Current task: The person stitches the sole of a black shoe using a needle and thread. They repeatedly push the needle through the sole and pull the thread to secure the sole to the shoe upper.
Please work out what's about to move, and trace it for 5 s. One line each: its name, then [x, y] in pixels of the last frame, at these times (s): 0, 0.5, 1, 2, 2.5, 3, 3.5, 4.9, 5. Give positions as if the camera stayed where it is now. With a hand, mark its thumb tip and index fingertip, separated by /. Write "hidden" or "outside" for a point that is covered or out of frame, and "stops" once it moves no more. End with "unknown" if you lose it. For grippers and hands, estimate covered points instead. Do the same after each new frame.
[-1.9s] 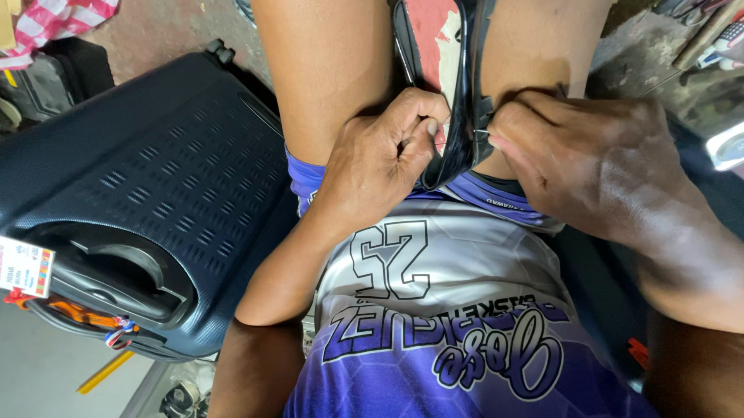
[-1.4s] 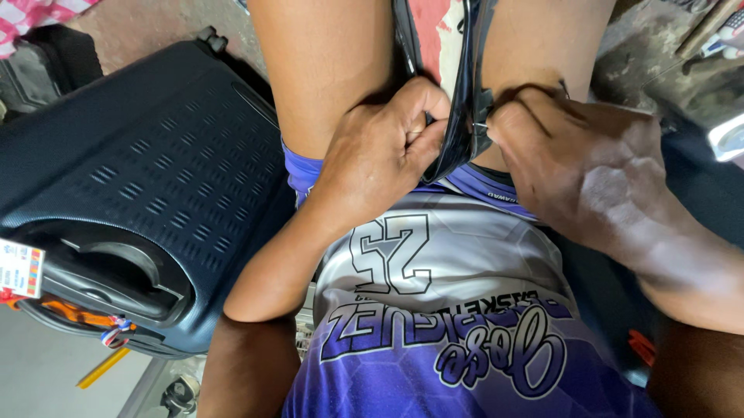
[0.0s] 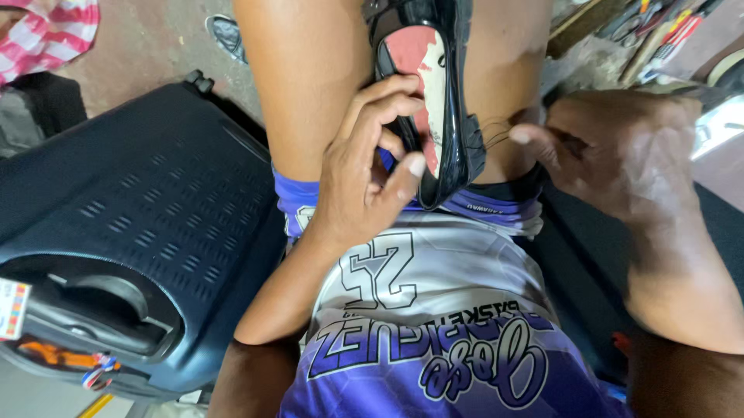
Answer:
black patent shoe with red insole: [424, 79] [421, 72] [420, 74] [424, 96] [412, 101] [414, 113] [424, 111] stops
stitching awl with brass handle: [572, 144] [519, 154] [491, 187] [471, 189] [473, 189] [475, 190] [478, 191] [494, 186] [506, 186]
black thread: [498, 132] [459, 144] [459, 141] [441, 187] [484, 151] [520, 95] [522, 110] [529, 112] [515, 120]
left hand: [421, 154]/[414, 101] [448, 160]/[449, 140] [431, 158]/[426, 152] [465, 217]/[472, 108] [459, 217]/[437, 108] [381, 167]/[384, 146] [402, 184]/[375, 195] [395, 174]/[375, 198] [400, 182]/[384, 201]
right hand: [521, 137]/[579, 149] [477, 152]/[529, 156] [460, 209]/[491, 192] [462, 194]/[463, 186] [512, 185]/[499, 153] [471, 209]/[458, 154] [423, 217]/[445, 153] [470, 210]/[484, 194] [479, 211]/[488, 202]

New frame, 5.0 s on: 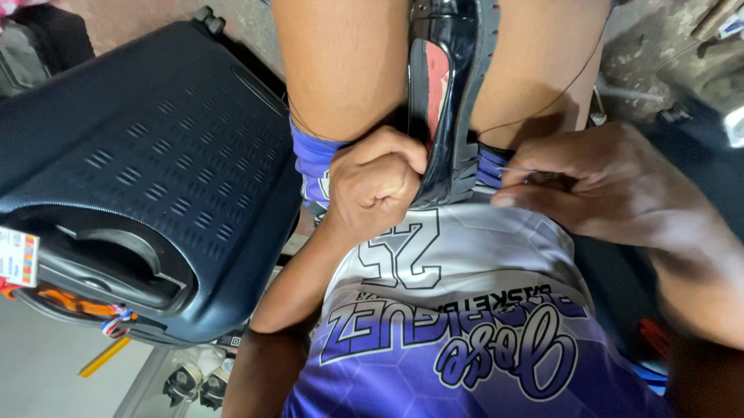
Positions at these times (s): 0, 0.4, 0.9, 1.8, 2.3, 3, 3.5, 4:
black patent shoe with red insole: [450, 81] [450, 86] [452, 84] [459, 67] [457, 70] [454, 68] stops
stitching awl with brass handle: [537, 175] [508, 173] [556, 151] [531, 96] [482, 156] [472, 149] stops
black thread: [558, 98] [301, 127] [502, 101] [500, 80] [490, 79] stops
left hand: [414, 164]/[396, 186] [423, 180]/[430, 152] [432, 168]/[424, 160] [427, 160]/[431, 138] [425, 142]/[438, 126] [445, 160]/[447, 126] [447, 160]/[450, 123] [449, 158]/[451, 120]
right hand: [502, 202]/[513, 191] [473, 201]/[489, 146] [516, 166]/[522, 176] [526, 135]/[514, 145] [515, 176]/[493, 148] [509, 170]/[484, 140] [513, 170]/[479, 139] [518, 169]/[494, 136]

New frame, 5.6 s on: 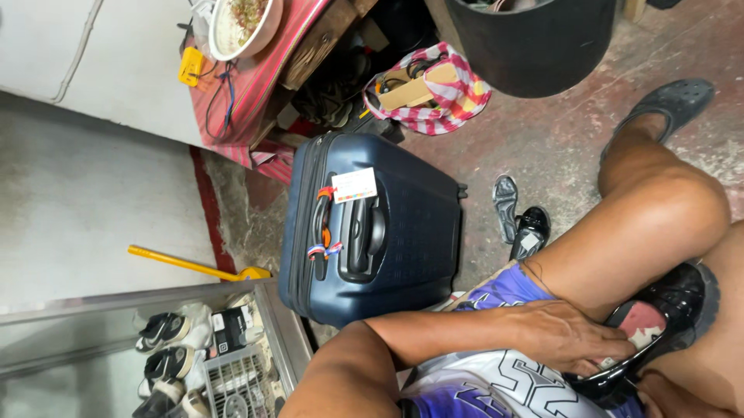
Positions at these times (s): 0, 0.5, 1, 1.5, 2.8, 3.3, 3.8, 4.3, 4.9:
black patent shoe with red insole: [649, 327] [706, 408] outside outside outside outside outside outside outside
black thread: [535, 276] [555, 283] [575, 290] [596, 297] [599, 307] [599, 314] outside [620, 329] [698, 403]
left hand: [589, 379]/[624, 359] outside [656, 336]/[676, 311] [671, 397]/[654, 391] [687, 416]/[690, 404] outside/[684, 410] [702, 412]/[715, 406] outside [697, 360]/[725, 347]

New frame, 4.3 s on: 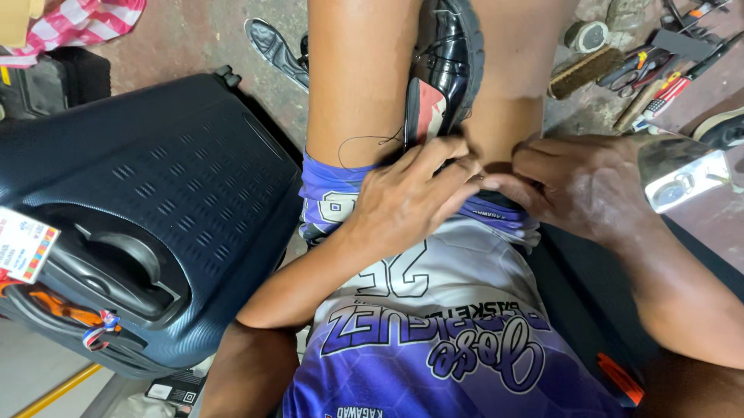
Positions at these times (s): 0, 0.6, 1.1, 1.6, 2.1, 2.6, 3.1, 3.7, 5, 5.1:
black patent shoe with red insole: [444, 93] [434, 105] [437, 99] [436, 98] [439, 98] [440, 93] [446, 95] [442, 105] [444, 117] [451, 115]
stitching awl with brass handle: [523, 180] [510, 180] [498, 180] [451, 155] [490, 161] [535, 169] [497, 186] hidden [493, 186] [495, 183]
black thread: [360, 142] [448, 136] [448, 166] [423, 143] [465, 179] [482, 175] [457, 181] [503, 158] [529, 126] [270, 154]
left hand: [470, 192]/[470, 169] [377, 141]/[386, 98] [349, 137]/[373, 108] [343, 145]/[370, 126] [383, 153]/[401, 124] [424, 190]/[467, 147] [468, 210]/[466, 132] [473, 213]/[459, 122] [260, 136]/[258, 176] [206, 114]/[216, 164]
right hand: [491, 184]/[530, 176] [454, 174]/[452, 148] [471, 177]/[473, 172] [450, 173]/[449, 166] [494, 202]/[503, 209] [498, 186]/[510, 182] [465, 194]/[468, 176] [538, 175]/[522, 147] [438, 213]/[479, 151] [438, 212]/[478, 152]

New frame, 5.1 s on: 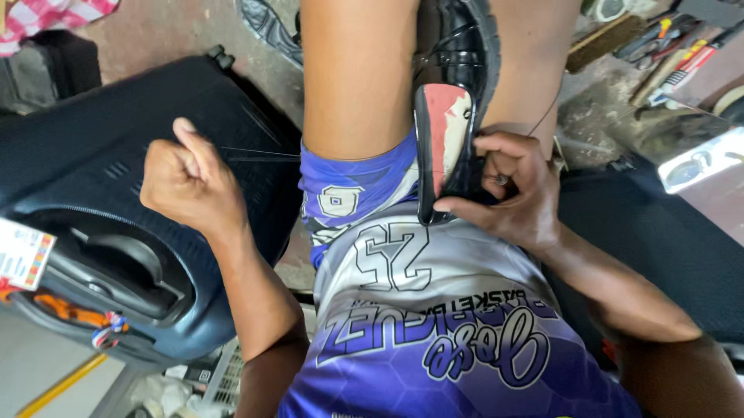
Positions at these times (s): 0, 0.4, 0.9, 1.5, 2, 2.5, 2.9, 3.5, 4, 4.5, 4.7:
stitching awl with brass handle: [501, 179] [500, 183] [486, 190] [488, 186] [489, 183] [565, 145] [513, 158] [575, 107] [470, 167] [465, 158] [470, 156]
black thread: [262, 153] [549, 115] [542, 118] [340, 134] [334, 134] [507, 138] [502, 130] [515, 140] [519, 126] stops
left hand: [189, 115]/[204, 167] [443, 185]/[436, 173] [407, 181]/[381, 195] [436, 182]/[432, 170] [425, 158]/[409, 173] [442, 173]/[441, 158] [447, 177]/[420, 174] [447, 169]/[438, 159] [442, 165]/[427, 164] [443, 164]/[436, 161] [446, 163]/[436, 159]
right hand: [441, 209]/[484, 146] [441, 205]/[482, 141] [436, 211]/[469, 155] [503, 224]/[509, 140] [486, 192]/[502, 187] [543, 154]/[540, 172] [490, 167]/[505, 177] [547, 131]/[520, 141] [506, 181]/[481, 159] [503, 179]/[480, 153] [504, 180]/[483, 151]

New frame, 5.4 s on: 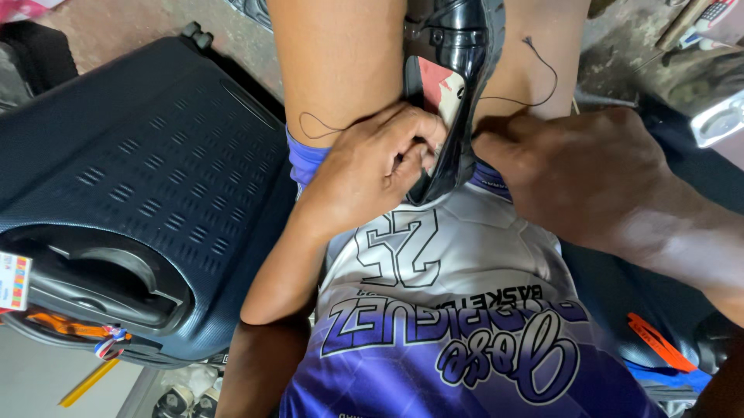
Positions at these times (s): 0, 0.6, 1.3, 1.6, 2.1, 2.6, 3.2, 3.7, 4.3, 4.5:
black patent shoe with red insole: [451, 84] [453, 77] [459, 88] [467, 82] [461, 81] [465, 80] [463, 84] [453, 84] [450, 87] [448, 89]
stitching awl with brass handle: [471, 146] [468, 146] [533, 143] [534, 140] [502, 153] [489, 147] [489, 150] [602, 140] [538, 160] [524, 156]
black thread: [529, 103] [529, 103] [328, 121] [322, 121] [548, 100] [550, 98] [547, 98] [527, 117] [541, 66] [515, 91]
left hand: [431, 161]/[437, 141] [447, 163]/[449, 113] [332, 144]/[328, 150] [385, 182]/[383, 126] [407, 150]/[417, 149] [444, 154]/[445, 141] [448, 157]/[447, 152] [446, 166]/[438, 149] [466, 175]/[470, 164] [437, 181]/[440, 148]
right hand: [514, 162]/[502, 148] [493, 140]/[495, 145] [490, 151]/[500, 142] [504, 152]/[509, 143] [504, 153]/[511, 141] [493, 152]/[508, 145] [492, 157]/[527, 148] [553, 140]/[604, 136] [473, 195]/[493, 115] [471, 193]/[503, 102]

